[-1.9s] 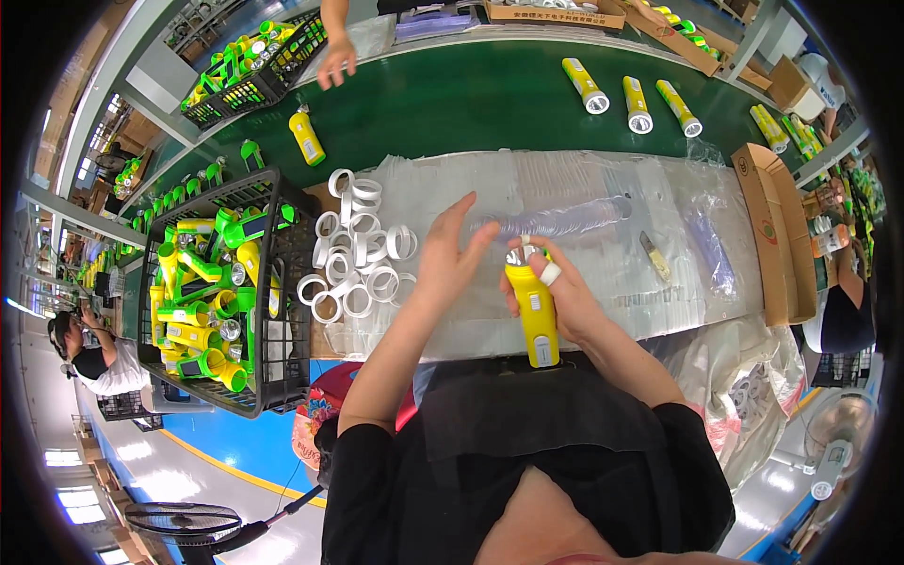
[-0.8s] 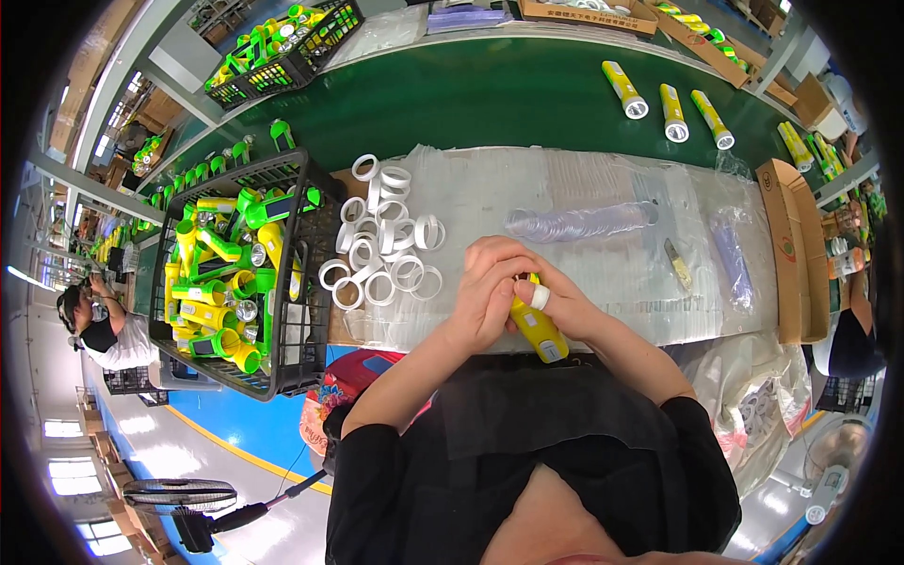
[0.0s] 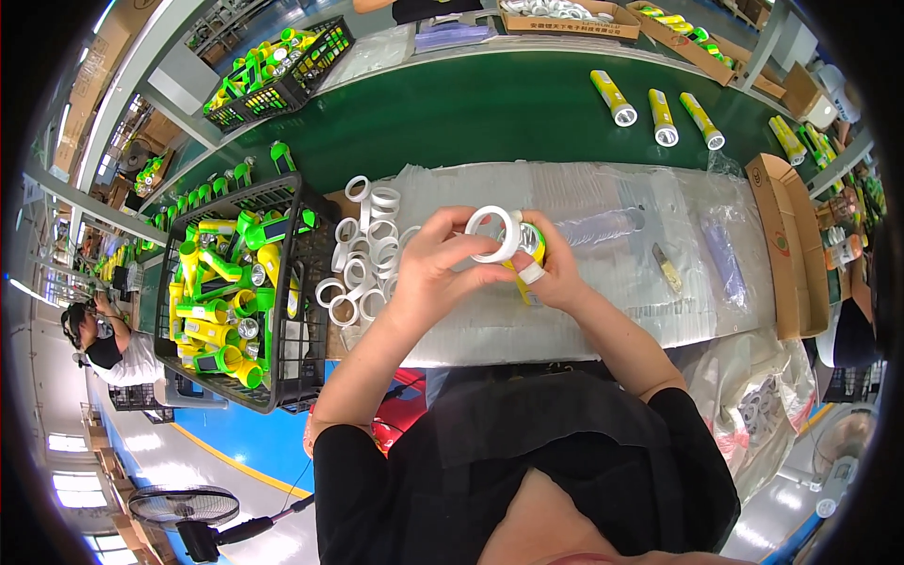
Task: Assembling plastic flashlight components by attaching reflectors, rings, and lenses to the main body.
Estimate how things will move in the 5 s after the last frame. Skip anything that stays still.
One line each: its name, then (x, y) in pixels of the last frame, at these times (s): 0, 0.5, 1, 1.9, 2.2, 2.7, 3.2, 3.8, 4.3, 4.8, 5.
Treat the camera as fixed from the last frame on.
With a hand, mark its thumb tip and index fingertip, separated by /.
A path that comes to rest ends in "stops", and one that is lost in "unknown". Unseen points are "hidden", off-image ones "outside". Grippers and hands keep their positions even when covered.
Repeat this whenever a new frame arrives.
yellow and green flashlight: (528, 266) (549, 291) (551, 290) (536, 299) (541, 309) (510, 110) (624, 94) stops
yellow and green flashlight: (280, 227) (280, 227) (280, 227) (280, 227) (280, 227) (280, 227) (280, 224) (513, 294) (524, 328) (559, 318) (562, 318)
white plastic ring: (492, 234) (520, 243) (559, 237) (556, 235) (597, 286) (561, 105) (637, 113) stops
left hand: (506, 277)/(498, 242) (526, 283)/(526, 241) (565, 268)/(554, 231) (571, 260)/(563, 225) (563, 343)/(579, 244) (354, 157)/(336, 129) (274, 235)/(279, 209) (482, 319)/(498, 300) (483, 269)/(514, 264) (510, 247)/(495, 209) (506, 252)/(499, 214)
right hand: (506, 256)/(505, 223) (528, 260)/(525, 212) (573, 256)/(560, 225) (561, 246)/(566, 213) (599, 291)/(590, 235) (566, 97)/(570, 94) (550, 117)/(550, 99) (490, 252)/(475, 243) (507, 299)/(492, 284) (563, 263)/(539, 252) (565, 267)/(542, 257)

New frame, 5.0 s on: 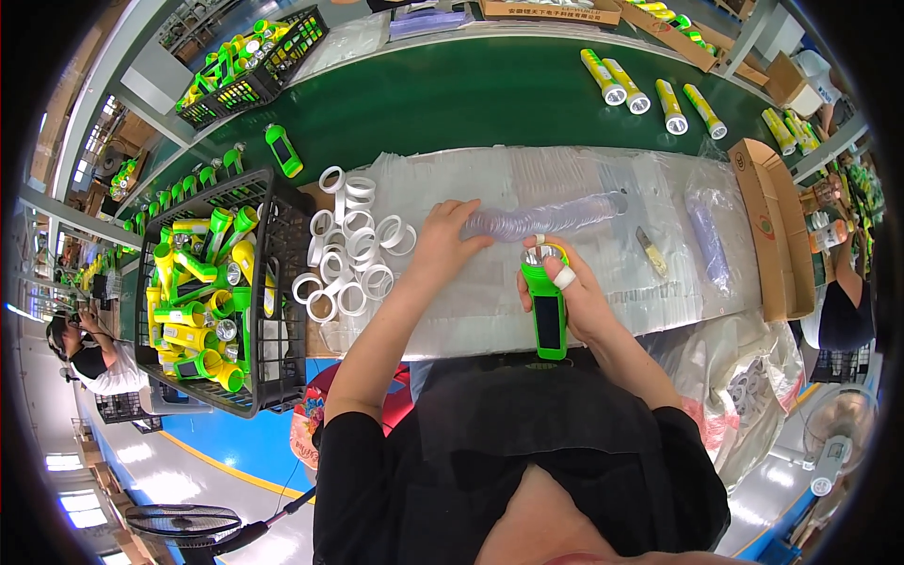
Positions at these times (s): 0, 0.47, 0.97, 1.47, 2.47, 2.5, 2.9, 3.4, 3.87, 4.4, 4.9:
yellow and green flashlight: (547, 304) (524, 312) (511, 260) (505, 246) (528, 260) (528, 261) (531, 270) stops
white plastic ring: (332, 179) (332, 179) (332, 179) (336, 169) (541, 209) (540, 212) (552, 222) (557, 223) (546, 207) (544, 209) (546, 218)
clear plastic lens: (475, 225) (504, 264) (511, 227) (502, 217) hidden hidden hidden hidden hidden hidden hidden
left hand: (487, 238)/(478, 199) (493, 278)/(512, 247) (431, 165)/(417, 138) (340, 167)/(332, 169) (537, 252)/(531, 206) (540, 253)/(533, 209) (557, 252)/(547, 218) (557, 251)/(552, 223) (553, 235)/(538, 209) (550, 243)/(537, 212) unknown
right hand: (549, 251)/(524, 242) (500, 274)/(484, 257) (511, 233)/(495, 209) (496, 225)/(487, 199) (551, 228)/(545, 180) (552, 230)/(544, 185) (552, 253)/(562, 213) (545, 258)/(558, 209) (539, 224)/(566, 183) (536, 232)/(559, 202) (538, 247)/(559, 203)

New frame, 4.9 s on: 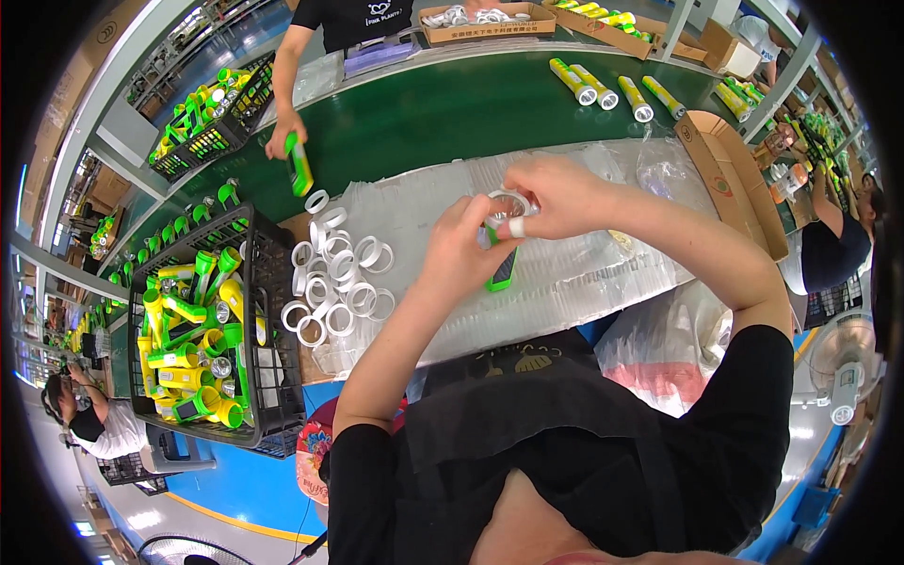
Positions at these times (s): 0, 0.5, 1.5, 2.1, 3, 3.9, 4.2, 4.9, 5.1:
yellow and green flashlight: (500, 261) (500, 262) (501, 263) (503, 264) (504, 260) (482, 286) (489, 250) (557, 101) (557, 95)
yellow and green flashlight: (227, 194) (227, 194) (227, 194) (227, 194) (227, 194) (227, 194) (227, 194) (249, 175) (251, 196)
white plastic ring: (507, 209) (506, 204) (504, 205) (508, 206) (510, 213) (461, 225) (450, 229) (559, 116) (560, 114)
right hand: (505, 238)/(518, 197) (499, 219)/(520, 184) (498, 214)/(520, 187) (504, 221)/(518, 185) (513, 233)/(509, 181) (470, 307)/(469, 287) (506, 280)/(478, 254) (571, 99)/(549, 82) (524, 116)/(508, 99)

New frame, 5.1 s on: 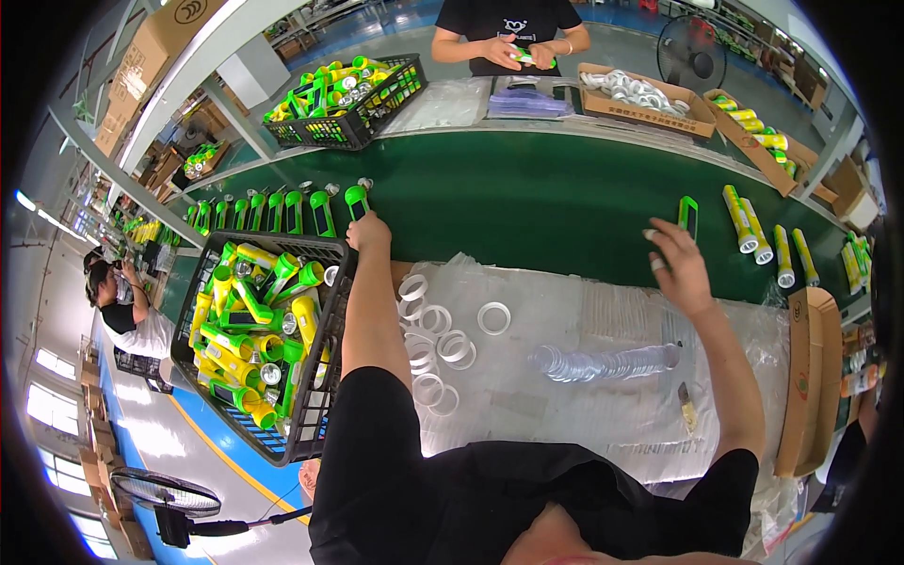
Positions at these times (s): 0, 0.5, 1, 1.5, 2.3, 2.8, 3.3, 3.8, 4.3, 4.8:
yellow and green flashlight: (359, 205) (559, 336) (548, 508) (557, 492) (554, 498) (544, 478) (561, 467) (571, 458) (569, 501) (576, 504)
white plastic ring: (695, 273) (711, 352) stops
white plastic ring: (493, 318) (493, 318) (493, 318) (493, 318) (493, 318) (493, 318) (500, 305) (561, 382) (565, 395) (607, 398)
left hand: (377, 220)/(369, 213) (522, 348)/(532, 321) (533, 356)/(574, 374) (549, 379)/(555, 341) (544, 430)/(570, 400) (536, 394)/(554, 360) (502, 321)/(506, 285) (549, 408)/(554, 388) (555, 421)/(573, 391) (596, 417)/(605, 391)
right hand: (659, 252)/(651, 229) (556, 282)/(550, 274) (538, 455)/(527, 421) (559, 418)/(553, 389) (549, 428)/(544, 398) (543, 423)/(541, 388) (556, 400)/(561, 365) (550, 393)/(556, 359) (567, 412)/(582, 357) (621, 413)/(618, 393)

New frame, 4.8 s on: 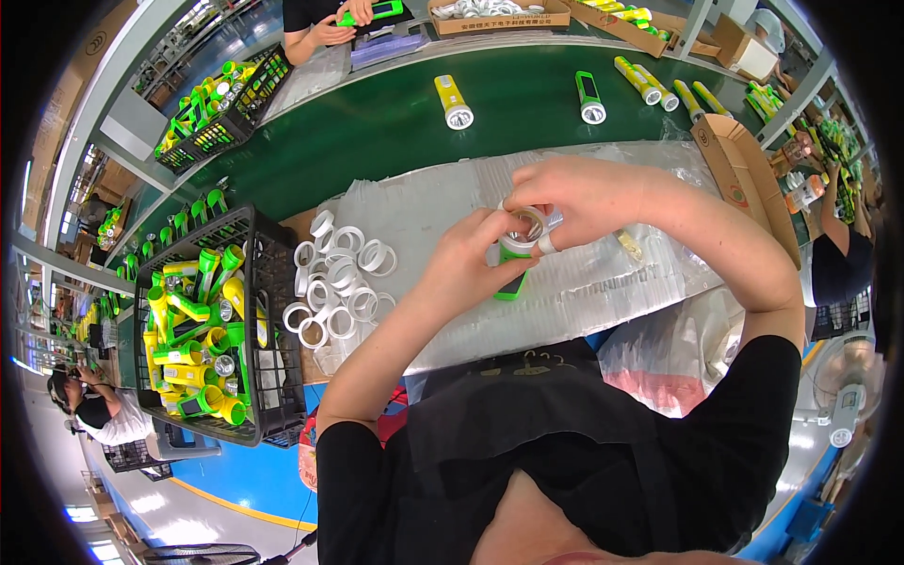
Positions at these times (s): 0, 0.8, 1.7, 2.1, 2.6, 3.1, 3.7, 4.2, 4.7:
yellow and green flashlight: (513, 274) (510, 280) (512, 282) (511, 279) (536, 309) (511, 127) (532, 76) (549, 87) (549, 87)
yellow and green flashlight: hidden hidden hidden hidden hidden hidden (178, 315) (353, 216) (503, 321)
white plastic ring: (524, 227) (521, 219) (521, 222) (518, 220) (573, 276) (548, 106) (530, 69) (549, 103) (549, 103)
left hand: (529, 261)/(522, 229) (532, 253)/(526, 223) (528, 252)/(519, 223) (525, 247)/(518, 217) (533, 328)/(552, 269) (319, 179)/(293, 152) (189, 309)/(188, 310) (371, 287)/(367, 265) (483, 242)/(493, 216)
right hand: (548, 241)/(534, 221) (522, 243)/(551, 201) (522, 256)/(528, 200) (517, 233)/(531, 197) (561, 248)/(541, 218) (533, 105)/(542, 90) (528, 89)/(542, 56) (445, 180)/(423, 184) (481, 311)/(460, 285)

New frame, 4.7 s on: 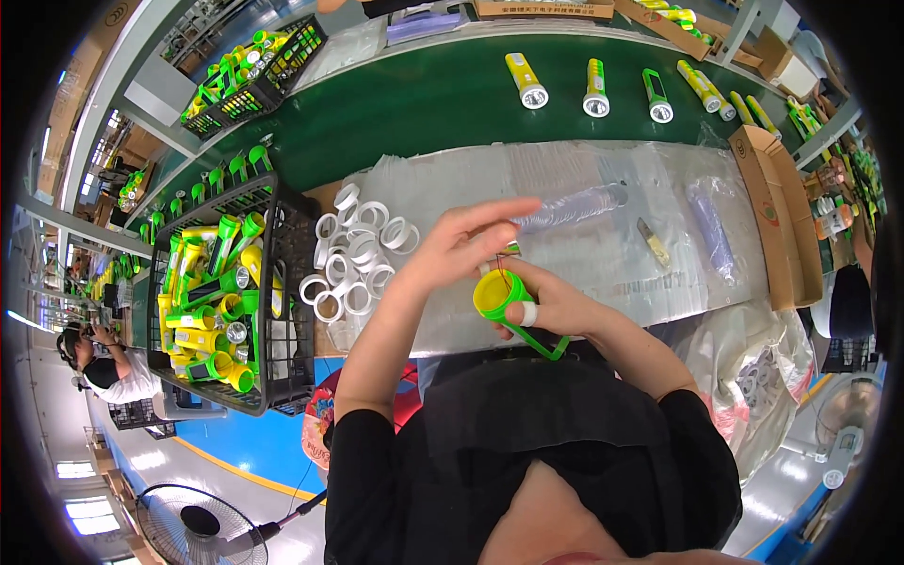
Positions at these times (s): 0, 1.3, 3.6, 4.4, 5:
yellow and green flashlight: (520, 314) (535, 293) (492, 270) (512, 247) (520, 256)
white plastic ring: (400, 234) (400, 234) (400, 234) (394, 215) (493, 220)
left hand: (507, 231)/(521, 205) (494, 231)/(472, 198) (456, 260)/(464, 214) (406, 234)/(395, 222) (502, 262)/(499, 220)
right hand: (499, 301)/(480, 272) (522, 244)/(507, 236) (474, 273)/(464, 236) (497, 239)/(494, 210) (504, 239)/(500, 192)

